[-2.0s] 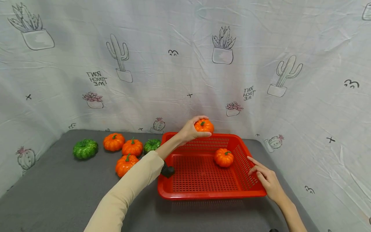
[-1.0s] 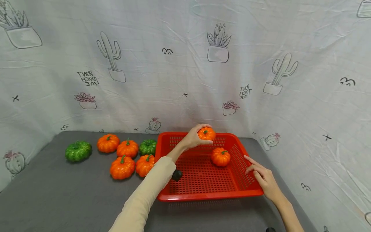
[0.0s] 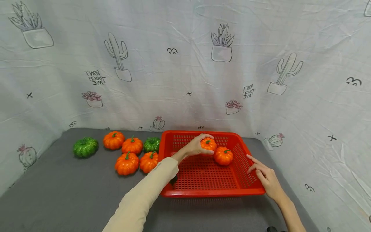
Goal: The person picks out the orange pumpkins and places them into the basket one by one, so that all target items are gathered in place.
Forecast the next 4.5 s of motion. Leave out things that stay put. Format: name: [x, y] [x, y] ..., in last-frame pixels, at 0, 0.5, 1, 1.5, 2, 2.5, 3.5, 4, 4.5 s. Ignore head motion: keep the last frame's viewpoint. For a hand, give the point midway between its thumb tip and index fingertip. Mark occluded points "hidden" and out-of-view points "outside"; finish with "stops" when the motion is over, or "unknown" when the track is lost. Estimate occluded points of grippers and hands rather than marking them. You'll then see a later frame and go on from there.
small orange pumpkin: [208, 145] [208, 150] [207, 152] [207, 155] stops
left hand: [212, 146] [212, 151] [212, 154] stops

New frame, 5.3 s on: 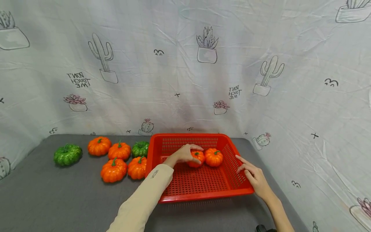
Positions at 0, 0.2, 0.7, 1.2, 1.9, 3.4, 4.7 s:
left hand: [201, 158] [201, 157] [201, 157] [199, 159] [199, 158] [170, 140] [111, 158]

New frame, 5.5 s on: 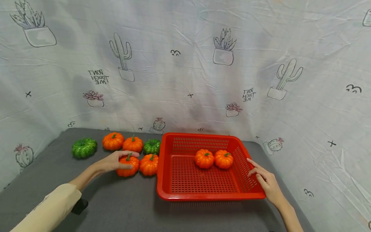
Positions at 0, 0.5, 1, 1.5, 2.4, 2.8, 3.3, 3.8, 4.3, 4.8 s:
orange pumpkin with long stem: [128, 166] [130, 166] [130, 166] [129, 161] [133, 152] [144, 148] [156, 147] [165, 146] [177, 146] [183, 149]
left hand: [133, 162] [136, 164] [135, 165] [134, 157] [139, 147] [150, 144] [162, 143] [171, 143] [183, 143] [189, 146]

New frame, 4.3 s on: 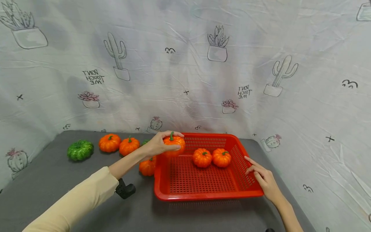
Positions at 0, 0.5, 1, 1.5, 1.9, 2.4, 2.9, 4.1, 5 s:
orange pumpkin with long stem: [173, 146] [179, 148] [183, 149] [182, 147] [180, 145] [182, 150] [182, 153] [183, 156] [182, 158]
left hand: [179, 143] [186, 145] [189, 146] [189, 143] [184, 142] [186, 149] [185, 151] [187, 155] [187, 159]

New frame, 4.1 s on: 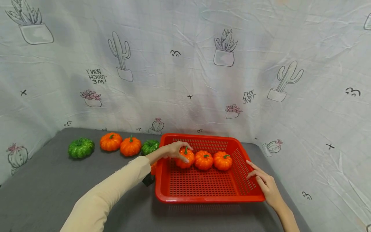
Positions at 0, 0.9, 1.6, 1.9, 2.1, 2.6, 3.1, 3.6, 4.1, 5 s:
left hand: [188, 158] [188, 161] [185, 160] [184, 161] [185, 161] [185, 159] [183, 158] [181, 151] [169, 145] [145, 154]

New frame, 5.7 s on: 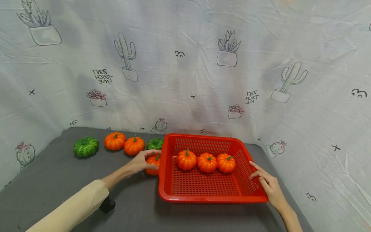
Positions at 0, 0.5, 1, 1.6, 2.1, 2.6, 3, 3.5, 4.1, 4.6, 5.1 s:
orange pumpkin with curved stem: [152, 165] [153, 165] [153, 166] [150, 161] [145, 158] [147, 155] [156, 155] [173, 154] [201, 168] [214, 174] [222, 175]
left hand: [159, 161] [161, 163] [161, 164] [158, 159] [151, 153] [155, 150] [163, 149] [182, 148] [210, 162] [224, 169] [230, 170]

